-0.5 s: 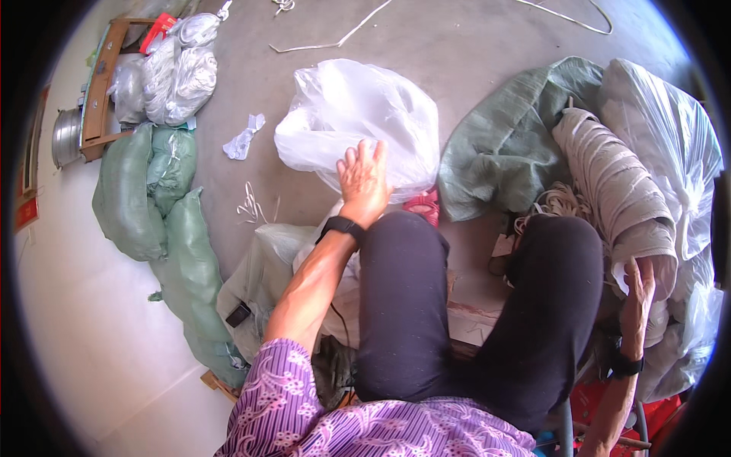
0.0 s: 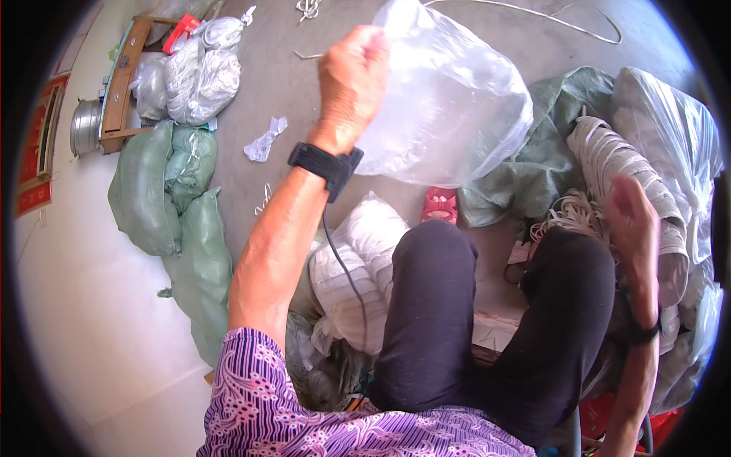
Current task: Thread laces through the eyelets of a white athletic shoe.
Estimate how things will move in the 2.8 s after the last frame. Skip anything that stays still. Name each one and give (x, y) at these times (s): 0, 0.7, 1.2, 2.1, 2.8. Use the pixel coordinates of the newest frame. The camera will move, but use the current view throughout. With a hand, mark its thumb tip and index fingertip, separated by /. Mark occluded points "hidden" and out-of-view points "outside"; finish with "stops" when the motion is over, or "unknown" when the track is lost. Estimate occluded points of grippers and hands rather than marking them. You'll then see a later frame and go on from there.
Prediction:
translucent white plastic bag: (443, 101) (495, 116) (524, 148) (466, 72) (495, 123)
left hand: (387, 46)/(384, 44) (494, 208)/(505, 199) (420, 120)/(382, 108) (375, 141)/(374, 148) (399, 197)/(395, 206)
right hand: (611, 204)/(618, 184) (518, 144)/(524, 115) (617, 195)/(609, 188) (565, 172)/(566, 162) (548, 191)/(544, 172)

